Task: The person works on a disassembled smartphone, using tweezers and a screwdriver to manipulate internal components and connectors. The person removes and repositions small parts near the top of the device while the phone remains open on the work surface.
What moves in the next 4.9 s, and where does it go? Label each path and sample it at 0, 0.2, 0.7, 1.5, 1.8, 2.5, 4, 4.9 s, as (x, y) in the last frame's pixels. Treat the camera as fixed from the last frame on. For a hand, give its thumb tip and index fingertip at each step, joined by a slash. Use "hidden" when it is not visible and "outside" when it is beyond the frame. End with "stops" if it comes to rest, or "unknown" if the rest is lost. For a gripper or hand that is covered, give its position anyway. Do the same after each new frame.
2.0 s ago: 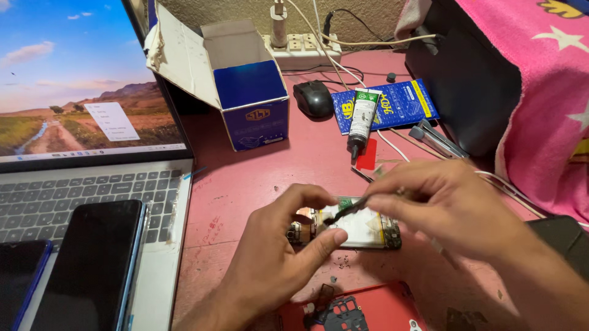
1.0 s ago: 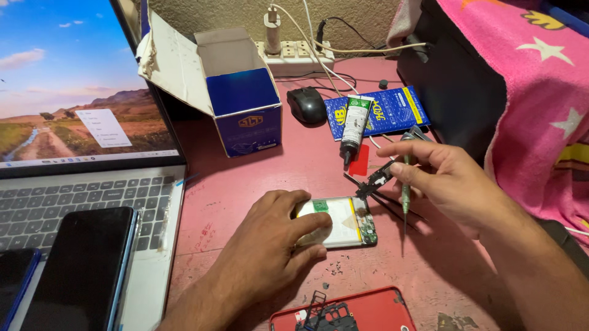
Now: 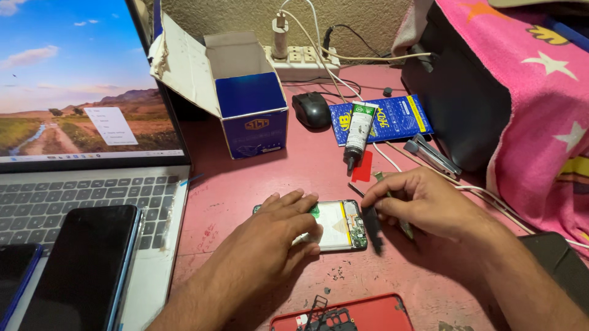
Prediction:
green precision screwdriver: (398, 213) (399, 221) (384, 219) (376, 194) (379, 200) (382, 200) (385, 211) (383, 216)
black plastic phone speaker cover: (372, 227) (370, 229) (357, 227) stops
left hand: (320, 251)/(315, 240) (318, 253)/(311, 244) (317, 253)/(312, 235) (318, 254)/(313, 236) (318, 254)/(313, 235) (318, 251)/(312, 235) (325, 267)/(354, 231) (310, 263)/(324, 213)
right hand: (377, 207)/(363, 208) (370, 205)/(362, 206) (352, 207)/(348, 197) (359, 224)/(348, 201) (358, 241)/(345, 204) (354, 239)/(344, 208) (355, 242)/(341, 204) (354, 261)/(340, 191)

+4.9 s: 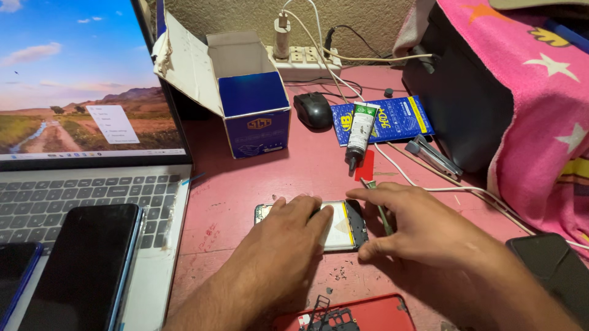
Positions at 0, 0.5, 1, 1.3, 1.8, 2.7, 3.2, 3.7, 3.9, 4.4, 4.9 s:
green precision screwdriver: (383, 216) (387, 219) (389, 214) (400, 203) (402, 205) (387, 206) (388, 202) (386, 209) (384, 205) (388, 202) (386, 188)
black plastic phone speaker cover: (356, 223) (360, 221) (363, 217) (376, 205) (378, 203) (373, 213) (380, 208) (376, 213) (374, 210) (378, 205) (378, 211)
left hand: (310, 262)/(325, 212) (311, 261)/(328, 213) (314, 275)/(351, 228) (339, 263)/(363, 229) (341, 267)/(367, 235) (328, 256)/(340, 220) (331, 256)/(341, 221) (330, 256)/(341, 221) (328, 256)/(341, 219) (325, 259)/(340, 222) (330, 255)/(343, 221)
right hand: (354, 260)/(341, 191) (365, 250)/(343, 191) (367, 238)/(354, 197) (378, 209)/(372, 181) (379, 209)/(375, 183) (361, 240)/(380, 237) (363, 247)/(349, 204) (364, 245)/(357, 217) (354, 239)/(352, 212) (364, 226)/(356, 205) (392, 198)/(392, 186)

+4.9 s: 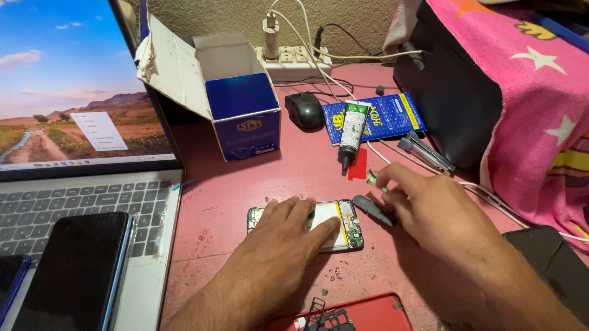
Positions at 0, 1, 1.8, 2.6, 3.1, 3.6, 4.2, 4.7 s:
green precision screwdriver: (379, 186) (383, 178) (382, 210) (381, 213) (379, 212) stops
black plastic phone speaker cover: (372, 210) (357, 194) stops
left hand: (323, 257)/(336, 221) (330, 262)/(335, 225) (333, 263)/(335, 229) (334, 262)/(346, 230) (336, 262)/(351, 232) (341, 262)/(353, 233) (335, 265)/(353, 235) (339, 263)/(347, 230)
right hand: (386, 196)/(385, 183) (379, 178)/(393, 144) (360, 238)/(354, 216) (358, 237)/(354, 217) (358, 237)/(349, 214) (360, 225)/(354, 216) (359, 229)/(353, 217) (362, 232)/(351, 212)

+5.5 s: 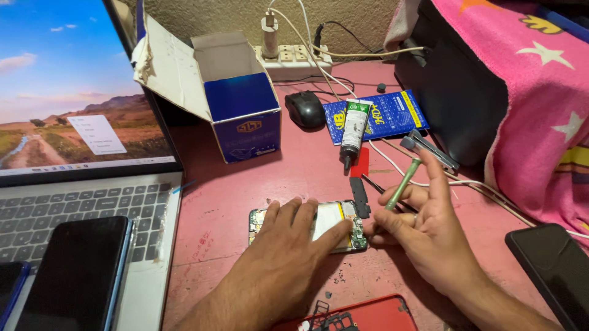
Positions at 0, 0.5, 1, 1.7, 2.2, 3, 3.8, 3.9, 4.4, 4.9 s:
green precision screwdriver: (399, 188) (401, 193) (401, 197) (385, 206) (378, 210) (383, 204) (378, 204) (378, 203) (377, 208) (377, 203)
left hand: (334, 259)/(347, 219) (337, 261)/(353, 225) (340, 260)/(356, 225) (321, 254)/(327, 212) (339, 259)/(356, 225) (336, 259)/(346, 221) (339, 259)/(356, 225) (339, 260)/(355, 226) (330, 257)/(330, 219) (336, 262)/(336, 231)
right hand: (386, 216)/(422, 151) (379, 219)/(421, 158) (376, 227)/(421, 165) (371, 235)/(368, 221) (373, 241)/(362, 226) (372, 231)/(363, 217) (366, 234)/(361, 223) (367, 232)/(366, 229) (366, 243)/(356, 218) (365, 231)/(358, 223)

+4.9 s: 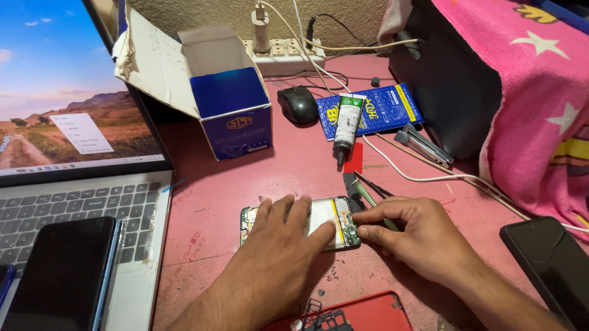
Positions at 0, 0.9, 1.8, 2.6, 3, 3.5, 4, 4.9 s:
green precision screwdriver: (371, 200) (373, 206) (396, 174) (397, 193) (393, 202) (408, 193) (416, 216) (410, 188)
left hand: (329, 261)/(329, 229) (332, 260)/(343, 223) (328, 257)/(326, 220) stops
right hand: (359, 229)/(352, 221) (352, 234)/(355, 220) (391, 191)/(393, 151) (370, 214)/(378, 209) (360, 224)/(371, 221) (396, 201)/(382, 206) (383, 237)/(383, 230) (385, 207)/(379, 201)

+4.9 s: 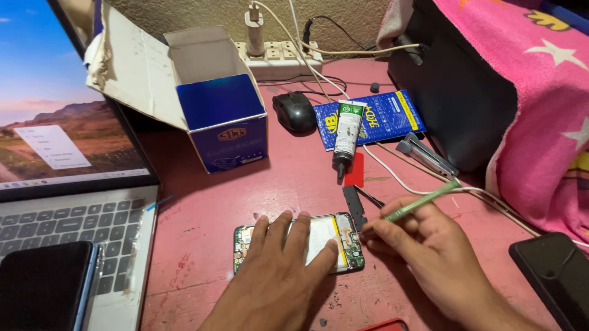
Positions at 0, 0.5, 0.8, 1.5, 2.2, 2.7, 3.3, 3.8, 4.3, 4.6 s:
green precision screwdriver: (414, 205) (380, 179) (375, 170) (374, 188) (351, 181) (363, 186) (400, 204) (378, 230) (381, 217) (397, 202)
left hand: (326, 285)/(328, 242) (333, 279)/(327, 246) (333, 279)/(327, 246) (328, 281)/(324, 249) (334, 281)/(327, 246) (331, 281)/(326, 248) (335, 284)/(351, 241) (332, 287)/(349, 241) (332, 288)/(339, 239) (333, 291)/(346, 242)
right hand: (387, 226)/(381, 218) (364, 208)/(363, 207) (362, 191)/(368, 199) (358, 254)/(361, 223) (355, 250)/(356, 210) (360, 254)/(371, 213) (379, 236)/(390, 227) (381, 256)/(368, 238) (377, 246)/(393, 239) (379, 233)/(396, 229)

